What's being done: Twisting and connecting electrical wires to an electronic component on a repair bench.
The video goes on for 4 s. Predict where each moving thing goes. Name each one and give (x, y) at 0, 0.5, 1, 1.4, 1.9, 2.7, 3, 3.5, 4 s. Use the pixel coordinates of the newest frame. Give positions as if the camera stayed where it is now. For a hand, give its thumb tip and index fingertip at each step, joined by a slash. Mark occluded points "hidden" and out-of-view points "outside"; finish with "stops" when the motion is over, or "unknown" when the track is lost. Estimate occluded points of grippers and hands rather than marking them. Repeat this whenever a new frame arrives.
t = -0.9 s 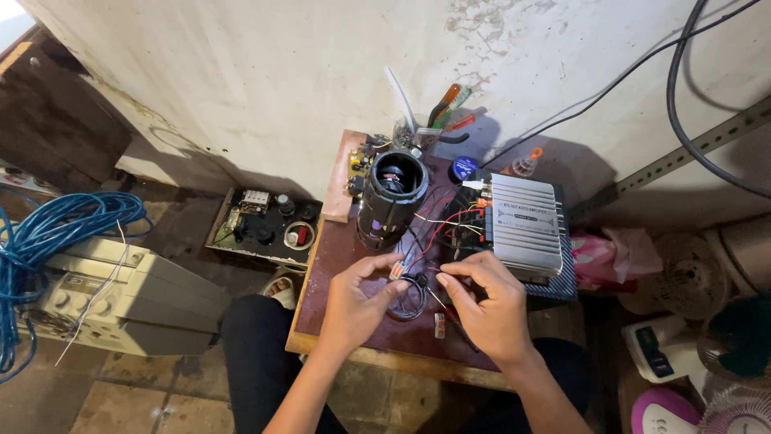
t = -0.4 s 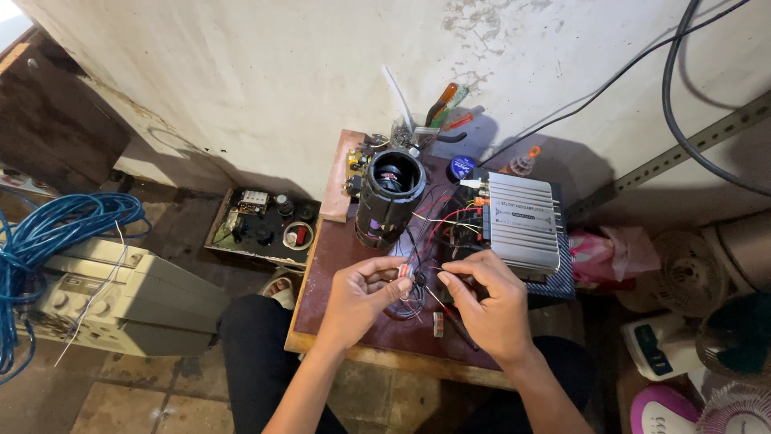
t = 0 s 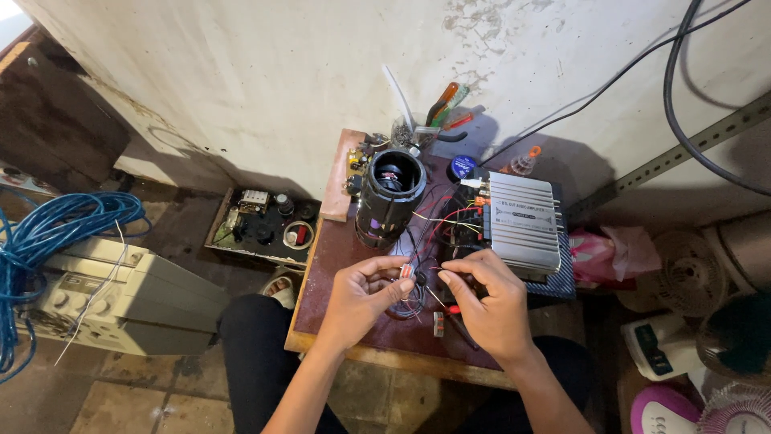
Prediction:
small orange and clear lever wire connector: (406, 272) (407, 272) (401, 265) (395, 262) (394, 261) (404, 263) stops
thin black lead wire with bare tip: (442, 269) (441, 268) (441, 269) (442, 269) (449, 269) (468, 268) (467, 271) (466, 275) (455, 308)
left hand: (410, 283)/(410, 262) (410, 286)/(410, 262) (404, 282)/(405, 258) (397, 277)/(400, 257) (390, 270)/(399, 250) (409, 278)/(403, 259) stops
right hand: (443, 274)/(443, 265) (443, 272)/(442, 264) (443, 274)/(443, 266) (444, 274)/(444, 267) (451, 273)/(451, 268) (470, 275)/(470, 272) (470, 279)/(469, 275) (470, 283)/(469, 279) (458, 314)/(458, 311)

